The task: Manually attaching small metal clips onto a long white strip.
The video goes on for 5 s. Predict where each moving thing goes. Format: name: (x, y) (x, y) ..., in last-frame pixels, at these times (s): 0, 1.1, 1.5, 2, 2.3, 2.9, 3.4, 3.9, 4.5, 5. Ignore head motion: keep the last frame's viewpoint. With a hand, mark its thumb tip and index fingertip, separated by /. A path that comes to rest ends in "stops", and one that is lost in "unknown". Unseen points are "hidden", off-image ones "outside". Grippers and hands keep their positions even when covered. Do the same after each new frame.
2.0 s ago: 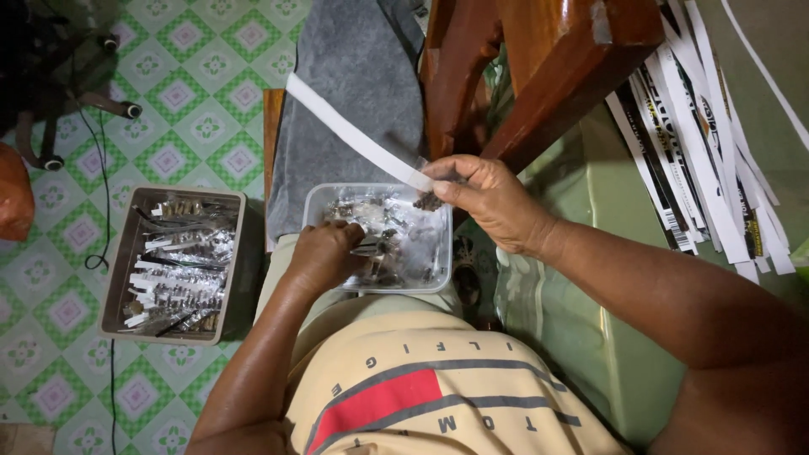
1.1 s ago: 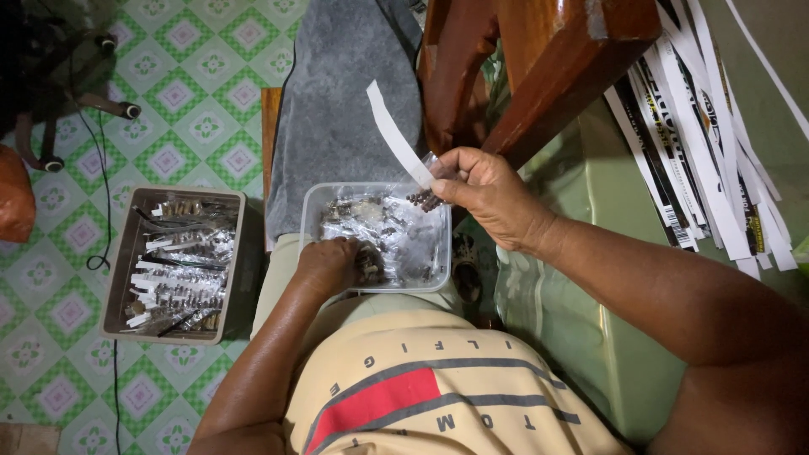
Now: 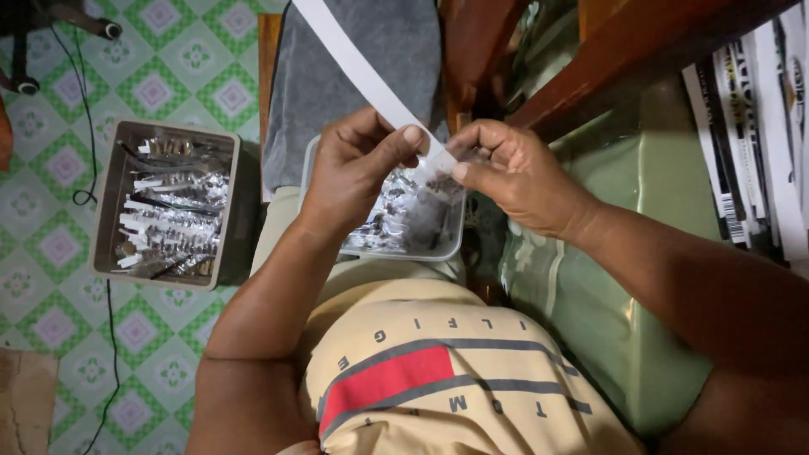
long white paper strip: (360, 73) (390, 77) (389, 77) (417, 103) (419, 65) (427, 107) (426, 112) (414, 101) (406, 98) (409, 97)
small clear packet of dark pieces: hidden hidden (368, 187) (379, 182) (410, 178) (434, 183) (431, 175) (440, 180) stops
left hand: (419, 133)/(416, 135) (375, 179)/(370, 175) (370, 170)/(372, 168) (370, 160)/(377, 157) (386, 168)/(394, 161) (407, 168)/(412, 161) (413, 173)/(416, 153) (444, 189)/(434, 170) (438, 191)/(430, 185) (436, 195)/(431, 185)
right hand: (448, 167)/(446, 148) (451, 149)/(448, 141) (448, 151)/(448, 143) (456, 143)/(449, 116) (471, 152)/(446, 148) (446, 172)/(444, 160) (446, 173)/(451, 172) stops

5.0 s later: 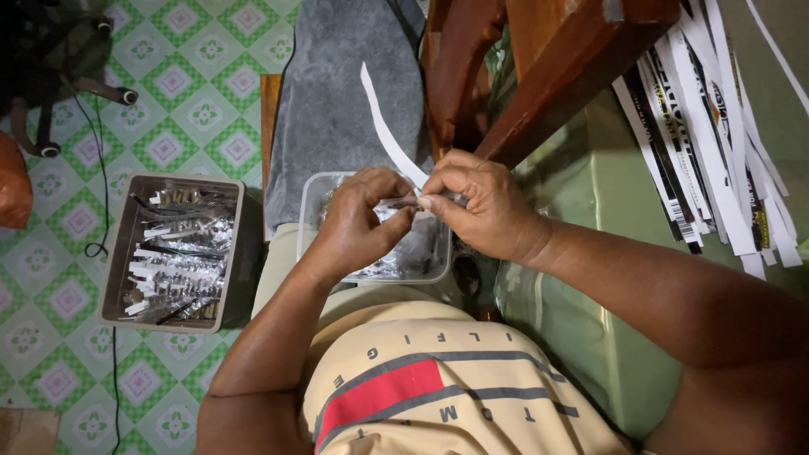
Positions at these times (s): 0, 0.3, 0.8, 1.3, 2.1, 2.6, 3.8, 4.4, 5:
long white paper strip: (383, 131) (380, 127) (395, 119) (346, 117) (340, 89) (331, 89) (306, 95) (352, 116) (343, 113)
small clear packet of dark pieces: (412, 202) (415, 202) (397, 193) (403, 191) (419, 193) (419, 192) (425, 191) stops
left hand: (414, 213)/(409, 205) (409, 202)/(403, 200) (387, 190)/(385, 193) (393, 192)/(391, 179) (409, 175)/(396, 169) (411, 176)/(399, 174) (417, 183)/(408, 178) (356, 261)/(350, 247) (357, 265)/(356, 244)
right hand: (423, 193)/(421, 195) (423, 191)/(420, 195) (430, 179)/(412, 174) (429, 178)/(419, 158) (426, 184)/(413, 168) (415, 186)/(415, 170) (430, 180)/(425, 171) stops

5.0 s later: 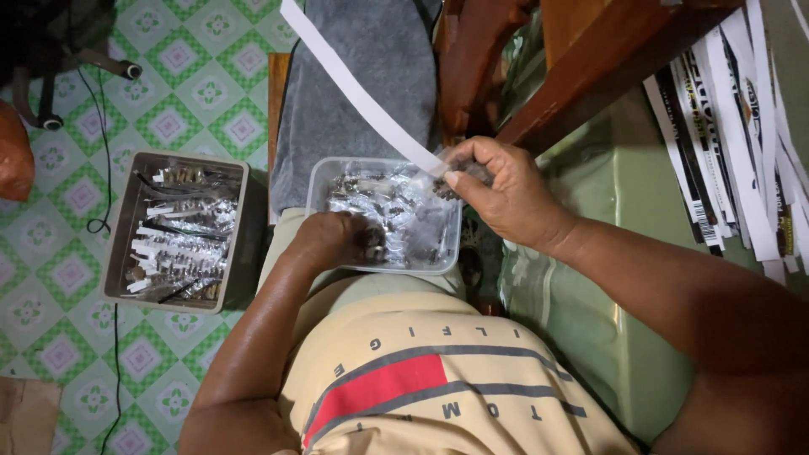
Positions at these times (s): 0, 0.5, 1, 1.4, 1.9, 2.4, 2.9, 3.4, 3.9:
long white paper strip: (358, 95) (350, 93) (326, 91) (315, 80) (307, 90) (295, 74) (295, 74) (284, 78) (326, 82)
small metal stapler: (363, 236) (364, 191) (387, 186) (399, 180) (408, 178) (406, 175) (401, 183) (402, 181) (393, 177)
left hand: (363, 253)/(361, 232) (362, 214)/(370, 189) (395, 203)/(388, 175) (413, 199)/(395, 175) (419, 196)/(408, 174) (415, 188)/(395, 182) (421, 196)/(399, 188) (419, 198)/(399, 193) (406, 192)/(396, 173)
right hand: (448, 170)/(445, 159) (448, 171)/(443, 160) (448, 174)/(441, 165) (448, 175)/(440, 167) (448, 178)/(437, 170) (445, 178)/(439, 170) (428, 193)/(433, 157) (430, 189)/(434, 160) (433, 181)/(430, 148)

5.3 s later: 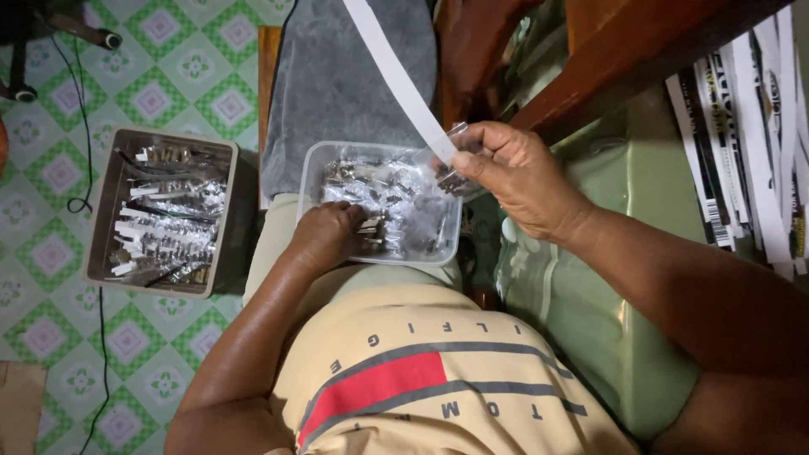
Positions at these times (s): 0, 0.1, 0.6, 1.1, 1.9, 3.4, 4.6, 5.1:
long white paper strip: (396, 76) (396, 78) (399, 85) (394, 77) (391, 77) (385, 81) (396, 73) (429, 53)
small clear packet of dark pieces: hidden hidden hidden hidden hidden hidden (363, 179) (419, 196)
left hand: (371, 245)/(356, 227) (366, 243)/(360, 224) (362, 226)/(359, 211) (372, 189)/(368, 174) (370, 188)/(368, 176) (371, 194)/(370, 163) (353, 166)/(350, 143) (414, 187)/(412, 177)
right hand: (449, 155)/(443, 140) (449, 154)/(443, 141) (449, 155)/(443, 142) (447, 156)/(441, 143) (447, 156)/(439, 141) (447, 159)/(437, 143) (457, 154)/(459, 86) (460, 197)/(446, 166)

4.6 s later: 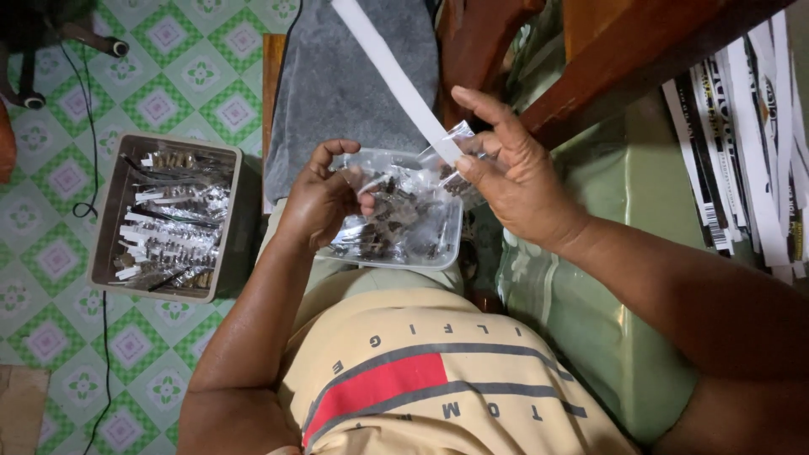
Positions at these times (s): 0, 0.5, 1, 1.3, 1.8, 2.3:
long white paper strip: (398, 81) (431, 62) (345, 58) (333, 95) (349, 106) (338, 107)
small clear packet of dark pieces: (367, 183) (421, 200) (419, 186) stops
left hand: (357, 171)/(354, 148) (417, 191)/(414, 182) (410, 174)/(421, 181) (407, 176)/(413, 181) (405, 200)/(399, 176) (415, 196)/(409, 191)
right hand: (458, 159)/(460, 93) (462, 201)/(447, 171) (443, 206)/(427, 178) (440, 190)/(431, 185) (449, 177)/(445, 174) (441, 191)/(438, 178)

